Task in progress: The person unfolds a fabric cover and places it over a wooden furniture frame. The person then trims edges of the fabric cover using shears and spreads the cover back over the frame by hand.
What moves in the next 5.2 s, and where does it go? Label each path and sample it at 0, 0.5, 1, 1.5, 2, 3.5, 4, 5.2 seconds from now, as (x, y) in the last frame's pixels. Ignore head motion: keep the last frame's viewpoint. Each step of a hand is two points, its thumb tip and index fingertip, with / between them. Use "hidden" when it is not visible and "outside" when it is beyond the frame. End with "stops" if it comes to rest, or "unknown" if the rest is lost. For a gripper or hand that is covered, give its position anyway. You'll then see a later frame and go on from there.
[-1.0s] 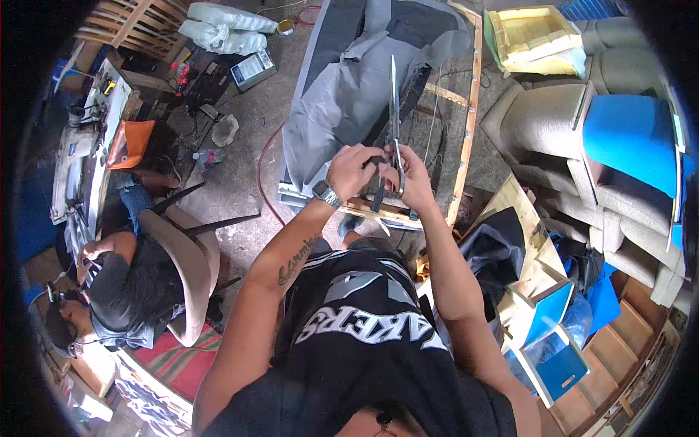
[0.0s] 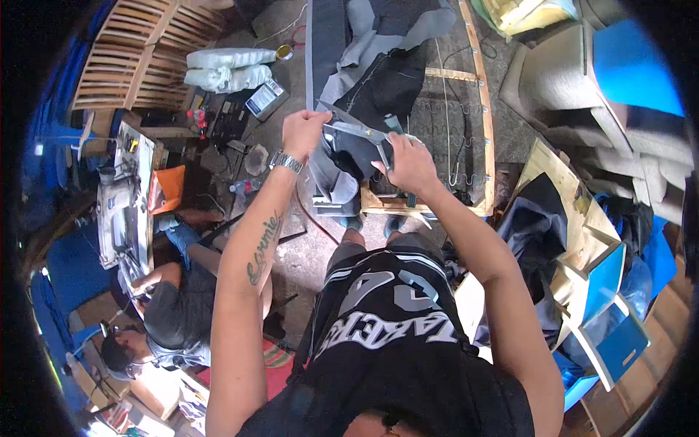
large metal shears: (367, 133) (372, 97) (396, 85) (465, 144) (385, 187) (341, 235) hidden hidden
gray fabric cover: (366, 87) (371, 81) (370, 78) (370, 92) (370, 92) (370, 92) (373, 93) (449, 166)
left hand: (328, 113)/(320, 121) (351, 69)/(344, 71) (380, 65)/(368, 65) (367, 116)/(357, 116) (335, 222)/(335, 212) (132, 215)/(126, 223) (318, 126)/(301, 124) (295, 183)/(292, 170)
right hand: (378, 164)/(395, 134) (374, 133)/(400, 106) (391, 120)/(422, 97) (450, 164)/(461, 160) (392, 229)/(398, 213) (330, 238)/(348, 233) (397, 288)/(408, 287) outside/(598, 406)

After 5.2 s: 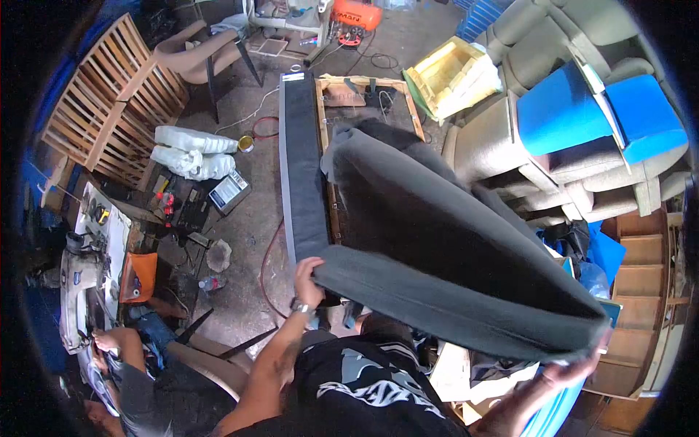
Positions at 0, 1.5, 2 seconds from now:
gray fabric cover: (442, 246) (412, 178) (381, 219)
left hand: (323, 276)/(322, 264) (347, 246)/(359, 232) (349, 288)/(351, 284)
right hand: (603, 341)/(601, 320) (511, 202)/(510, 203) (461, 253)/(465, 250)

